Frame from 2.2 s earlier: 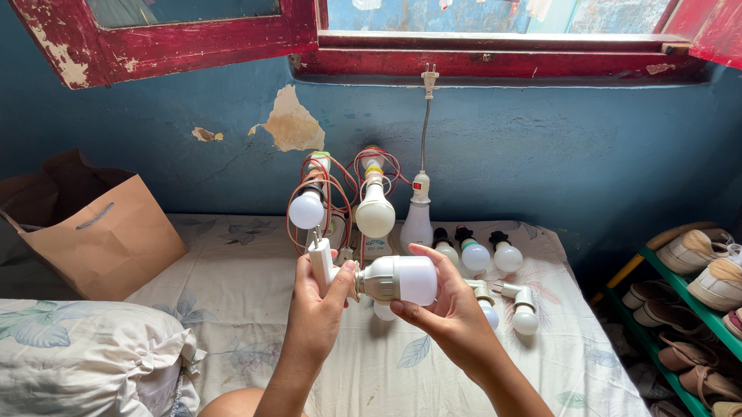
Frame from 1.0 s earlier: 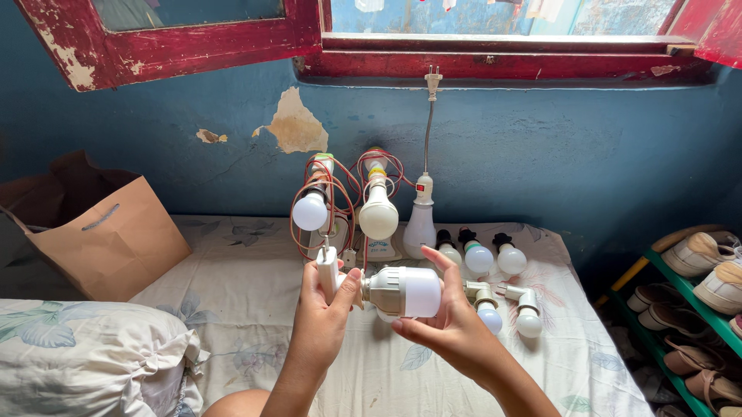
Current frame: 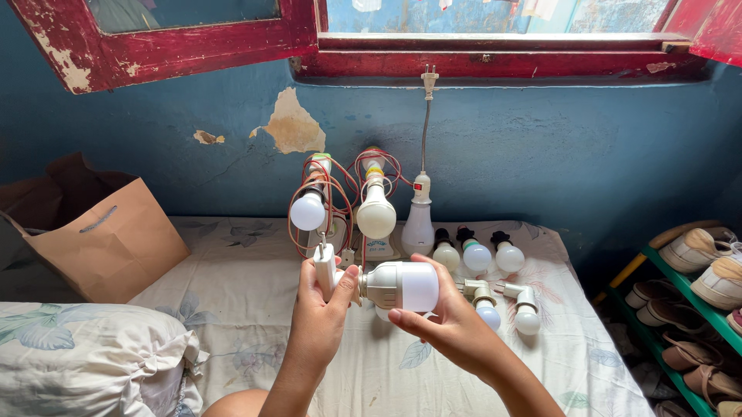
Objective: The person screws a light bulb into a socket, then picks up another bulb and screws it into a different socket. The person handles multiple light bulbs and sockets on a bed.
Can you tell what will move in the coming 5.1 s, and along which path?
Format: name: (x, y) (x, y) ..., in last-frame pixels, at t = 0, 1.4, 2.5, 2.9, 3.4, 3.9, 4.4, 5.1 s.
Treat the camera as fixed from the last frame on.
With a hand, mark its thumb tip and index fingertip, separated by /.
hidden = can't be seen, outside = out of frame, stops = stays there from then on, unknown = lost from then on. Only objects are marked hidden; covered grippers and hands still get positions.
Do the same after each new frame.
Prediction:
right hand: (394, 313)/(411, 255) (397, 314)/(409, 253) (395, 313)/(408, 252) (397, 303)/(407, 260) (405, 312)/(408, 247) (403, 309)/(410, 263) (399, 322)/(403, 259) (394, 328)/(414, 239)

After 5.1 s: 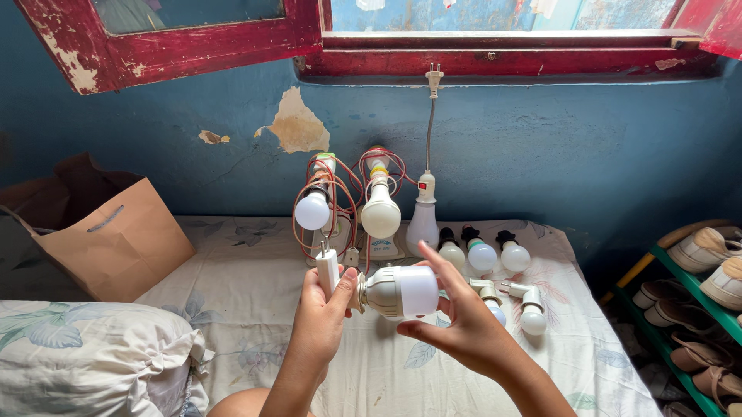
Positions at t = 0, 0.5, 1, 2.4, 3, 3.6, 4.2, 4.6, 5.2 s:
right hand: (397, 329)/(417, 240) (400, 330)/(404, 269) (401, 334)/(410, 247) (399, 324)/(407, 263) (404, 329)/(405, 270) (401, 333)/(417, 242) (403, 331)/(407, 272) (400, 335)/(412, 256) (400, 332)/(407, 267)

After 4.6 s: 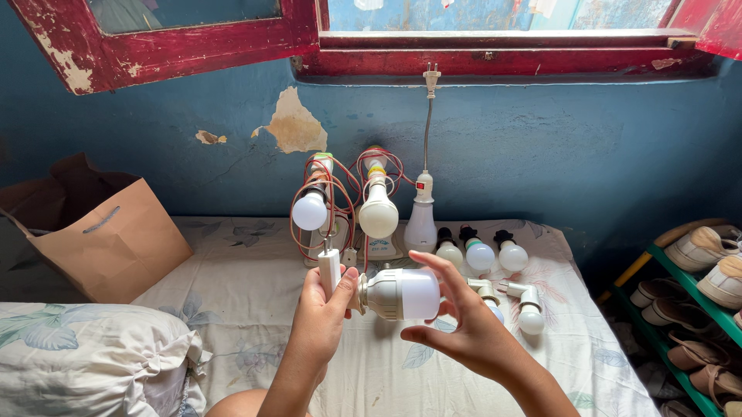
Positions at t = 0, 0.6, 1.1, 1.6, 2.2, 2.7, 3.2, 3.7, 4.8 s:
right hand: (399, 336)/(411, 257) (399, 332)/(405, 268) (403, 328)/(405, 265) (403, 336)/(406, 269) (405, 334)/(406, 272) (403, 335)/(403, 270) (403, 335)/(406, 270) (405, 335)/(400, 272) (398, 336)/(399, 276)

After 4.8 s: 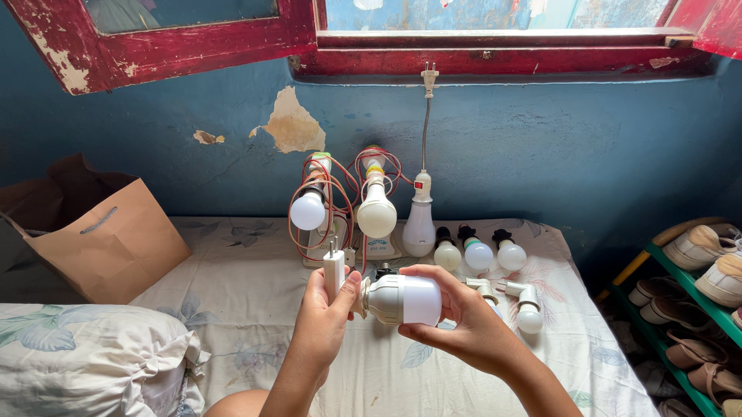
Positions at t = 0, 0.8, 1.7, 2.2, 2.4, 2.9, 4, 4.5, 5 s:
right hand: (397, 336)/(398, 276) (399, 339)/(397, 276) (398, 339)/(400, 277) (398, 339)/(399, 278) (398, 339)/(400, 279) (398, 344)/(401, 272) (400, 339)/(399, 278) (401, 347)/(405, 258) (399, 339)/(397, 279)

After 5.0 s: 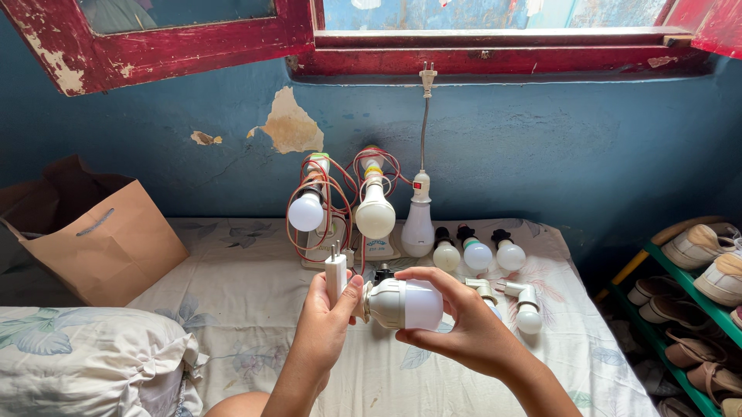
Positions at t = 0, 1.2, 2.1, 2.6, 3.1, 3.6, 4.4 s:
left hand: (357, 274)/(356, 280) (358, 273)/(357, 279) (361, 277)/(355, 281) (365, 278)/(355, 278) (368, 280)/(353, 280) (341, 272)/(355, 284) (342, 273)/(356, 286)
right hand: (398, 341)/(396, 281) (396, 344)/(399, 259) (395, 342)/(388, 281) stops

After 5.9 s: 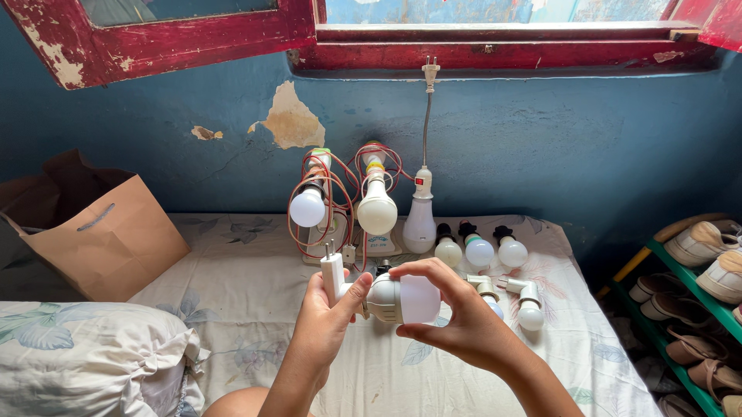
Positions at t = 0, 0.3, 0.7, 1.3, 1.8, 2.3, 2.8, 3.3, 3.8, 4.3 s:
left hand: (367, 274)/(352, 280) (371, 276)/(353, 276) (355, 266)/(353, 277) (370, 277)/(356, 276) (363, 274)/(352, 275) (365, 277)/(350, 273) (364, 275)/(350, 274) (363, 273)/(351, 274) (363, 273)/(353, 274) (349, 274)/(358, 272)
right hand: (396, 338)/(392, 277) (395, 340)/(394, 275) (395, 340)/(395, 266) (395, 338)/(398, 278) (394, 338)/(397, 275) (392, 337)/(400, 281) (394, 337)/(397, 277) (396, 340)/(399, 258) (396, 337)/(391, 276) (396, 336)/(390, 279)

